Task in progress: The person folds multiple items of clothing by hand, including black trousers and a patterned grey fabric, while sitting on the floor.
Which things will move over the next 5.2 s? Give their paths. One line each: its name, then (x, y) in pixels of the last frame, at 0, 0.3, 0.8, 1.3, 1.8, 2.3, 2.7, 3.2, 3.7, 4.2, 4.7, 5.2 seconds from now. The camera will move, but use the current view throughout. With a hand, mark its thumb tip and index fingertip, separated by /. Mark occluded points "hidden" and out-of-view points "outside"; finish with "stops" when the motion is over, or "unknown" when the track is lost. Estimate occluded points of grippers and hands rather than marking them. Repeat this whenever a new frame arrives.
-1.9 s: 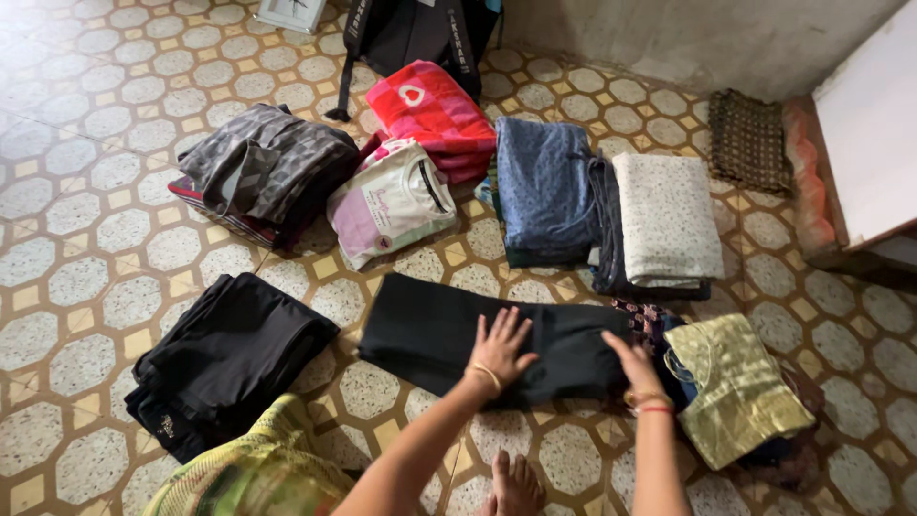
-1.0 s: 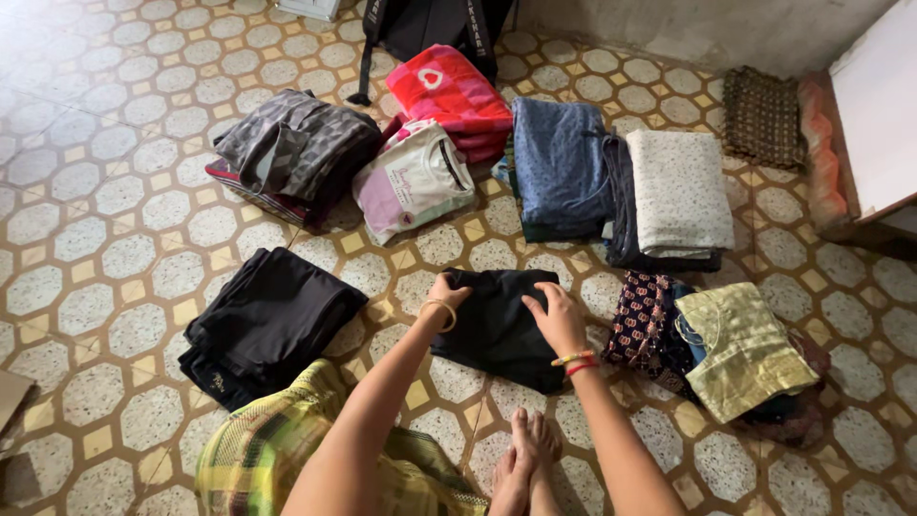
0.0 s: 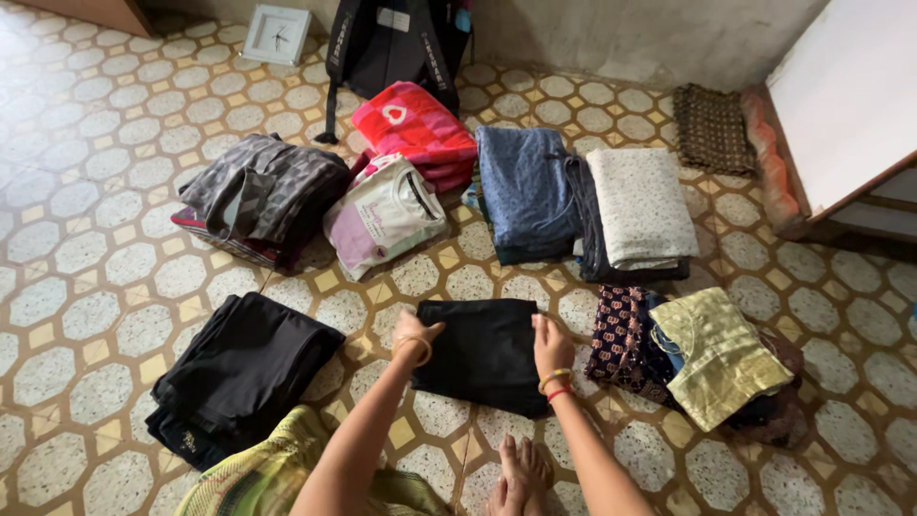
black trousers: (480, 353) (477, 350) (510, 269) (518, 305) (566, 174) (531, 171) stops
brownish-black drawstring trousers: (251, 367) (251, 367) (251, 367) (251, 367) (251, 367) (251, 367) (251, 367) (237, 373) (456, 359) (465, 368) (464, 367) (449, 361)
dark navy trousers: (188, 441) (188, 441) (188, 441) (188, 441) (188, 441) (188, 441) (188, 441) (186, 444) (383, 375) (389, 398) stops
left hand: (444, 324)/(409, 312) (454, 325)/(447, 324) (551, 351)/(554, 313) (427, 326)/(405, 301) (430, 326)/(407, 300) (431, 325)/(409, 300) (404, 342)/(402, 305) (330, 338)/(328, 322) (517, 425)/(539, 391) (437, 324)/(428, 324) (439, 337)/(429, 328) (416, 320)/(416, 316)
right hand: (537, 317)/(534, 316) (522, 311)/(509, 320) (564, 308)/(528, 313) (552, 309)/(557, 309) (591, 164)/(575, 161) (495, 287)/(511, 276) (465, 359)/(484, 296) (466, 362)/(486, 299) (532, 333)/(534, 321) (532, 335)/(537, 322) (461, 349)/(468, 335) (480, 342)/(478, 336)

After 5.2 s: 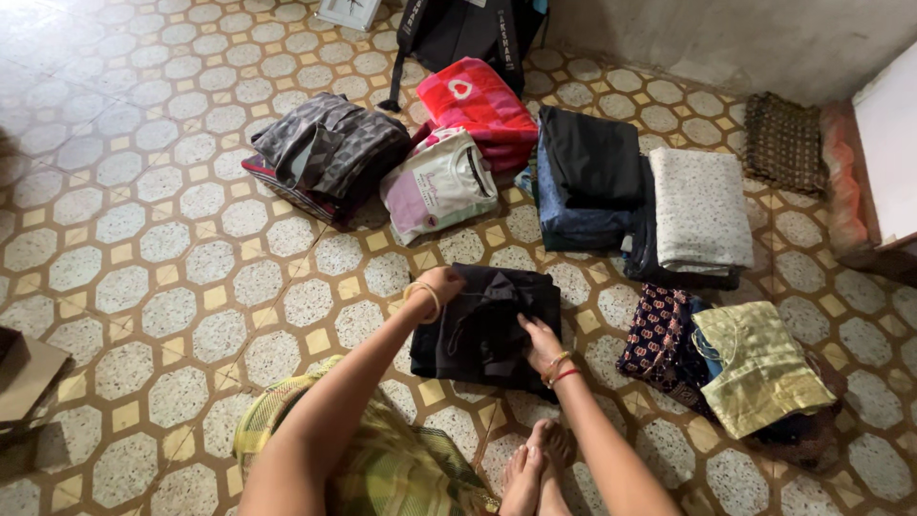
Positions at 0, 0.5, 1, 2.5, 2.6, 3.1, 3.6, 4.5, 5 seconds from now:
brownish-black drawstring trousers: (491, 324) (497, 326) (508, 326) (525, 330) (526, 332) (526, 333) (514, 327) (512, 327) (523, 324)
left hand: (461, 284)/(461, 281) (492, 315)/(492, 312) (501, 323)/(501, 326) (482, 330)/(479, 290) (474, 327)/(465, 284) (534, 319)/(540, 283) (568, 327)/(566, 309) (560, 329)/(549, 311) (527, 270)/(509, 272)
right hand: (520, 314)/(516, 309) (526, 311)/(515, 309) (530, 312)/(561, 307) (610, 327)/(623, 315) (610, 328)/(622, 316) (611, 330)/(613, 317) (629, 304)/(620, 312) (620, 312)/(615, 320) (599, 303)/(621, 295)

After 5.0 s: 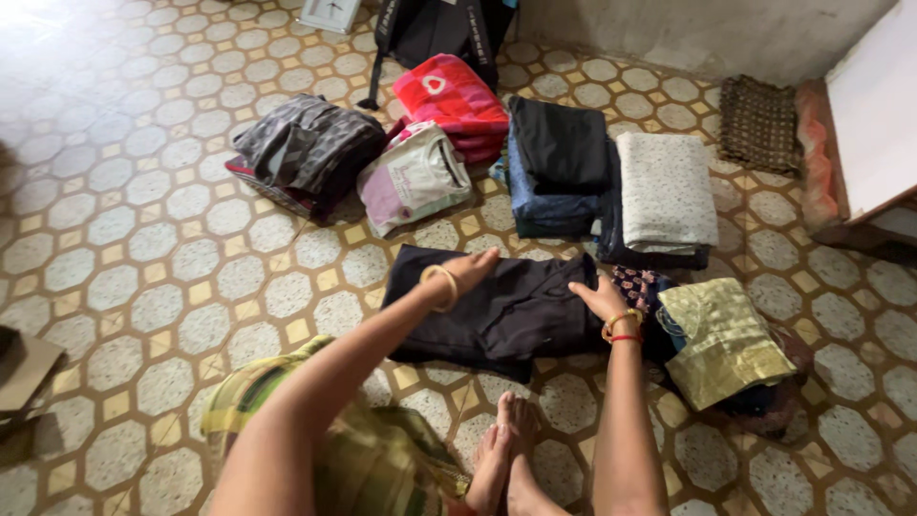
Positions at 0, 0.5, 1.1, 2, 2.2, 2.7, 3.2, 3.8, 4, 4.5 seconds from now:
brownish-black drawstring trousers: (499, 308) (450, 299) (453, 294) (482, 238) (506, 282) (568, 153) (560, 136) stops
dark navy trousers: (472, 335) (472, 335) (472, 335) (472, 335) (472, 335) (472, 335) (472, 335) (472, 335) (412, 266) (404, 277)
left hand: (496, 254)/(482, 257) (396, 237)/(422, 262) (418, 277)/(401, 287) (515, 315)/(514, 266) (485, 262)/(483, 273) (448, 321)/(441, 269) (448, 325)/(440, 273) (450, 319)/(443, 275) (432, 274)/(428, 261) (437, 281)/(436, 278)
right hand: (570, 285)/(594, 277) (447, 246)/(469, 219) (463, 309)/(477, 289) (519, 246)/(511, 248) (522, 259)/(537, 268) (578, 142)/(616, 138) (652, 132)/(652, 138) (504, 254)/(509, 241) (495, 329)/(488, 294) (489, 326)/(496, 306)

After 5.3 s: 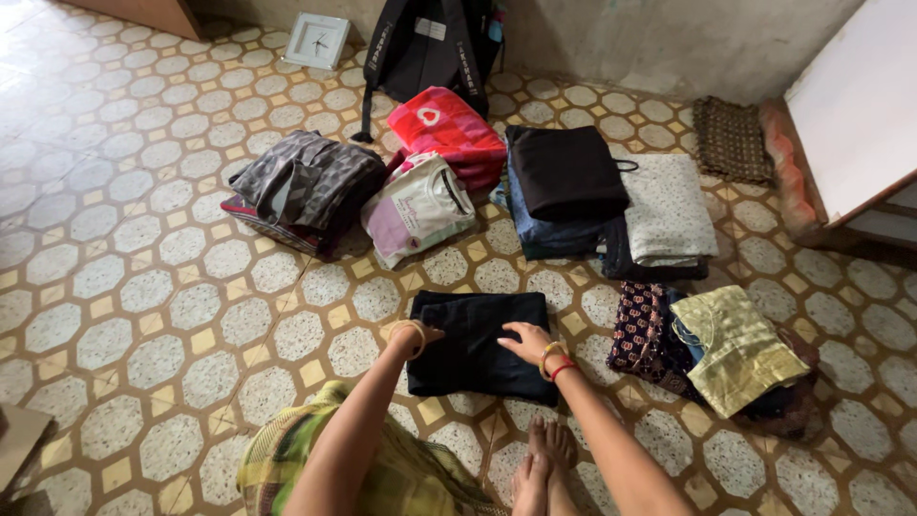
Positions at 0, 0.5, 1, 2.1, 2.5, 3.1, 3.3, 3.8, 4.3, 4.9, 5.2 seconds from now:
dark navy trousers: (479, 344) (483, 343) (498, 332) (504, 335) (499, 332) (496, 330) (496, 331) (496, 332) (495, 330) (501, 332) (551, 341)
left hand: (447, 327)/(423, 336) (453, 278)/(458, 291) (430, 332)/(410, 340) (393, 353)/(356, 306) (374, 340)/(337, 300) (374, 340)/(343, 304) (372, 339)/(344, 303) (371, 337)/(342, 301) (370, 334)/(342, 301) (462, 327)/(445, 297) (557, 385)/(540, 352)
right hand: (498, 340)/(504, 324) (470, 341)/(490, 319) (548, 290)/(548, 290) (605, 321)/(609, 342) (602, 331)/(603, 347) (611, 310)/(634, 306) (608, 316)/(632, 318) (617, 322)/(643, 321) (609, 317)/(638, 327) (626, 310)/(647, 307) (666, 306)/(681, 305)

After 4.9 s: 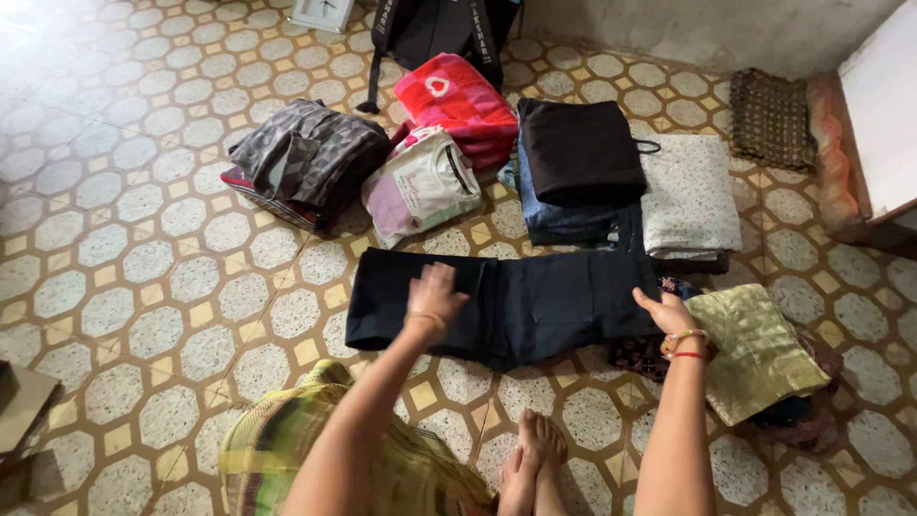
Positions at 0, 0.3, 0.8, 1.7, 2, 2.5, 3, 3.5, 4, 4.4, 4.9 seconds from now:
dark navy trousers: (502, 305) (553, 318) (474, 315) (475, 314) (475, 314) (473, 316) (467, 310) stops
left hand: (463, 298)/(448, 266) (557, 362)/(542, 327) (410, 248)/(424, 278) (458, 296)/(457, 268) (457, 297)/(457, 270) (465, 295)/(456, 291) (460, 291)/(452, 286) (461, 290)/(451, 282) (460, 291)/(452, 282) (464, 287)/(456, 280) (437, 285)/(397, 269)
right hand: (636, 290)/(660, 287) (680, 288)/(696, 287) (521, 262)/(531, 234) (506, 329)/(524, 296) (506, 331)/(524, 301) (508, 333)/(525, 303) (476, 332)/(498, 301) (508, 321)/(544, 300) (488, 325)/(500, 289) (489, 326)/(499, 295) (475, 328)/(489, 297)

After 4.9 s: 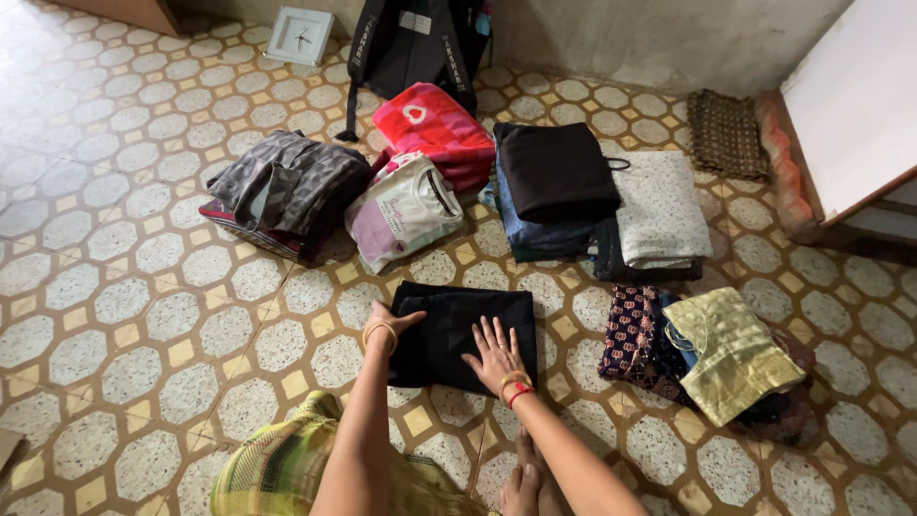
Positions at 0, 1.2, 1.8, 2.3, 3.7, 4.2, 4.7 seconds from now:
dark navy trousers: (458, 337) (575, 298) (574, 147) (582, 181) (582, 181) (582, 181) hidden
grey camouflage-patterned garment: (287, 182) (287, 182) (287, 182) (287, 182) (359, 199) (514, 322) (547, 245)
left hand: (423, 316)/(381, 302) (529, 277)/(521, 255) (442, 334)/(421, 298) (434, 331)/(424, 315) outside (601, 57)/(583, 50) (592, 36)/(581, 32)
right hand: (464, 357)/(476, 324) (616, 287)/(603, 286) (601, 168)/(597, 173) (447, 291)/(448, 279) (460, 300)/(467, 287) (573, 202)/(597, 147) (681, 201)/(682, 190)

